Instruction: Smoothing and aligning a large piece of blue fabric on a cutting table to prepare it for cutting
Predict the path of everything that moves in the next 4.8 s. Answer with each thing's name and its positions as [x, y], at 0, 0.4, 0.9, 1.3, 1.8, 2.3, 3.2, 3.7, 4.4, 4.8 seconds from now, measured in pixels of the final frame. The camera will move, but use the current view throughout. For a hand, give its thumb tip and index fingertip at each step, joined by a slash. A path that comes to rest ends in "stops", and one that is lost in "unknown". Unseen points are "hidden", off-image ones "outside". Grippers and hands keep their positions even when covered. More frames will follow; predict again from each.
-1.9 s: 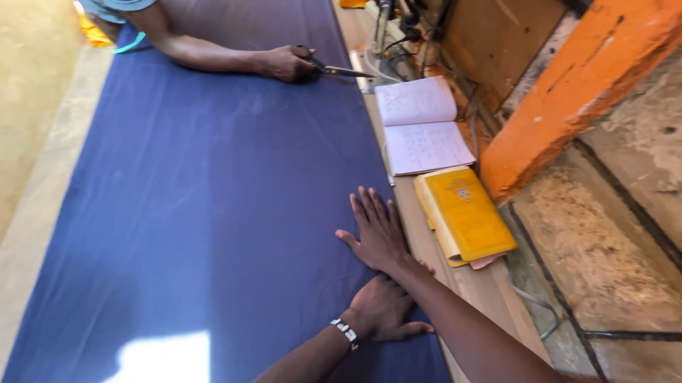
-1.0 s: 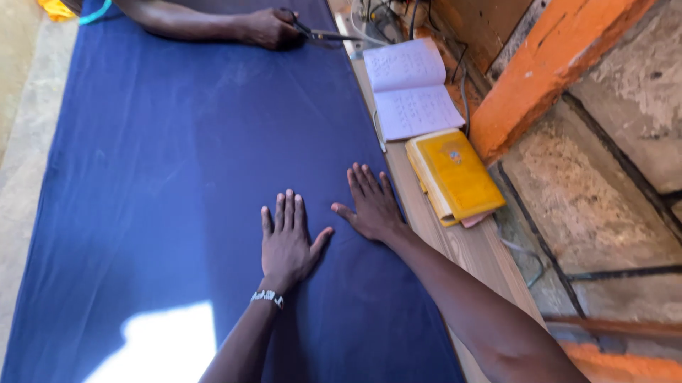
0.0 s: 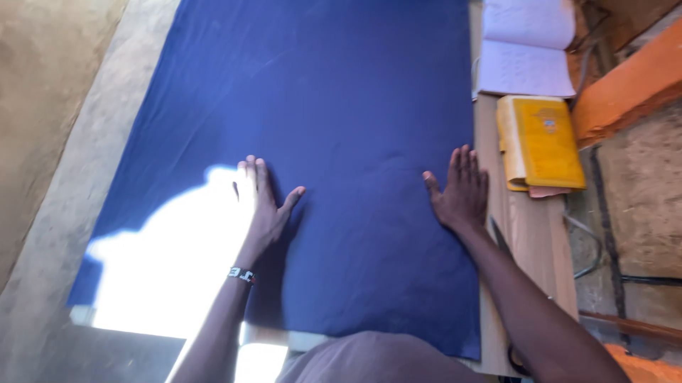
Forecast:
left hand: [302, 188]/[259, 162] [248, 232]/[199, 217] [253, 235]/[197, 211] [220, 272]/[174, 252] [208, 227]/[136, 214] [139, 284]/[87, 282] [339, 256]/[305, 221] [342, 252]/[307, 217] [421, 307]/[429, 271] [422, 305]/[429, 267]
right hand: [424, 176]/[455, 152] [424, 177]/[455, 155] [328, 232]/[342, 192] [315, 255]/[327, 213] [315, 254]/[326, 212] [314, 258]/[327, 216] [360, 289]/[387, 245] [407, 291]/[440, 261] [429, 308]/[453, 275] [435, 326]/[470, 295]

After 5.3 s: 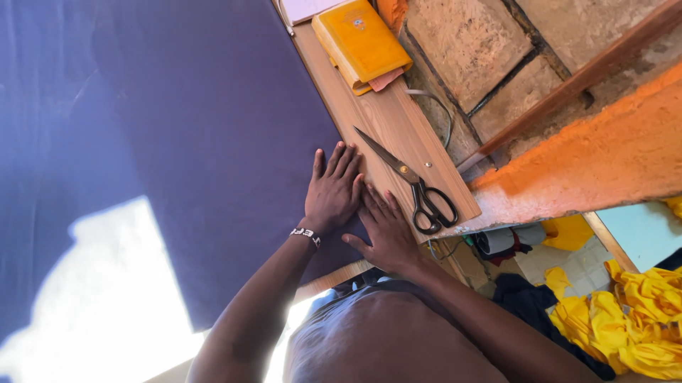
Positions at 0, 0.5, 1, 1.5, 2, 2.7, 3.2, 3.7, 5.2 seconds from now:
large navy blue fabric sheet: [149, 144] [149, 144] [149, 144] [149, 144] [149, 144] [149, 144] [149, 144] [149, 144] [103, 132]
left hand: [364, 177]/[362, 154] [355, 186]/[362, 168] [356, 216]/[345, 192] [160, 334]/[114, 327] outside outside outside outside [14, 381]/[10, 376]
right hand: [339, 238]/[352, 197] [367, 216]/[362, 200] [370, 217]/[363, 197] [370, 221]/[361, 204] [276, 249]/[274, 237] [204, 337]/[200, 339] outside outside [154, 353]/[170, 342]

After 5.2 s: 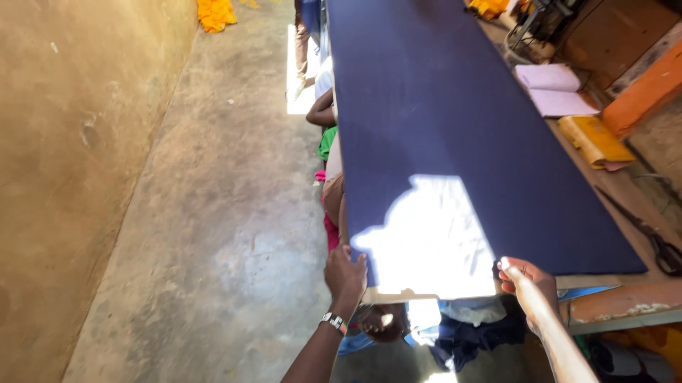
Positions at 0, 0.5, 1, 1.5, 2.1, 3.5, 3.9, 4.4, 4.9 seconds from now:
large navy blue fabric sheet: [442, 128] [440, 145] [445, 144] [453, 140] [453, 153] [510, 149] [510, 154] [503, 158] [484, 163]
left hand: [363, 254]/[353, 252] [356, 253]/[340, 254] [356, 251]/[349, 257] [352, 246]/[342, 260] [363, 267]/[351, 254] [640, 248]/[635, 253] [640, 247]/[636, 254] [633, 251]/[629, 256] [636, 252]/[621, 251]
right hand: [505, 261]/[502, 262] [628, 280]/[623, 274] [616, 247]/[626, 261] [619, 237]/[622, 260] [616, 241]/[614, 247] [662, 265]/[661, 262] [659, 265]/[658, 263] [651, 258]/[649, 264] [643, 261]/[643, 267]

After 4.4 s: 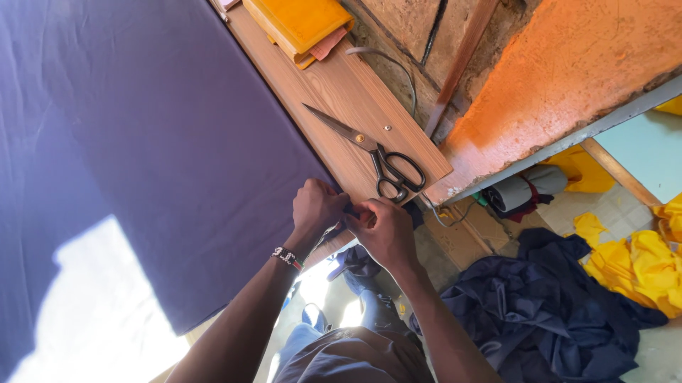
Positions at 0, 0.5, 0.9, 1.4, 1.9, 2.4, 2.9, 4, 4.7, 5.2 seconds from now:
large navy blue fabric sheet: [139, 160] [113, 177] [105, 177] [63, 221] [81, 238] [77, 240] [73, 242] [63, 254] [59, 261] outside
left hand: [341, 200]/[337, 209] [347, 197]/[337, 200] [348, 195]/[339, 199] [239, 227]/[239, 229] outside outside outside outside outside outside
right hand: [339, 217]/[356, 213] [344, 215]/[356, 216] [350, 214]/[359, 214] [325, 212]/[353, 200] [323, 201]/[358, 217] [342, 181]/[364, 190] [345, 173]/[366, 181] [344, 187]/[368, 193] [360, 191]/[364, 192] [349, 196]/[346, 192]

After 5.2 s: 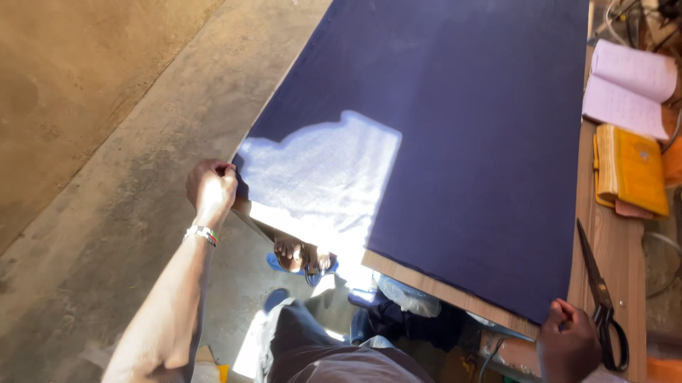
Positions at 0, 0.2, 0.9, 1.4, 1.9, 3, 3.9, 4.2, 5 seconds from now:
large navy blue fabric sheet: [437, 138] [365, 114] outside stops
large navy blue fabric sheet: hidden hidden hidden hidden hidden [107, 52] [52, 37] [16, 35] [55, 18]
left hand: [231, 169]/[233, 169] [220, 172]/[232, 167] [173, 188]/[179, 175] [95, 185]/[111, 181] [36, 130]/[49, 127] [16, 135]/[28, 121] outside/[4, 113] [27, 88]/[27, 104] outside
right hand: [559, 308]/[559, 303] [548, 307]/[557, 297] [216, 158]/[227, 163] [218, 187]/[241, 172] [116, 139]/[136, 145] [112, 139]/[126, 140] [73, 119]/[82, 129] [10, 133]/[13, 135] [131, 138]/[157, 148]

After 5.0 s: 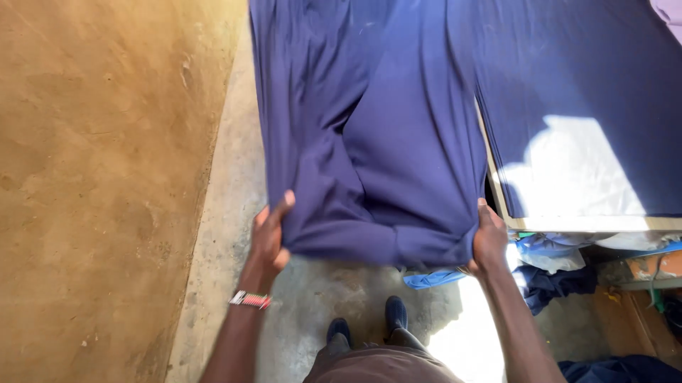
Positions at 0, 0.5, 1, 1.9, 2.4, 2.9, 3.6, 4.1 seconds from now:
large navy blue fabric sheet: [373, 122] [387, 144] [371, 138] [392, 142] [428, 164] [412, 164] [378, 156] [365, 162]
left hand: [294, 190]/[298, 196] [430, 202]/[431, 198] [379, 175]/[380, 174] [391, 190]/[387, 177] [385, 204]/[385, 197] [253, 225]/[253, 224] [395, 232]/[389, 241] [384, 241]/[379, 244]
right hand: [476, 199]/[474, 201] [434, 240]/[422, 236] [467, 243]/[464, 242] [525, 230]/[514, 223] [553, 230]/[545, 246] [586, 245]/[591, 248] [388, 262]/[394, 257] [377, 269]/[385, 261]

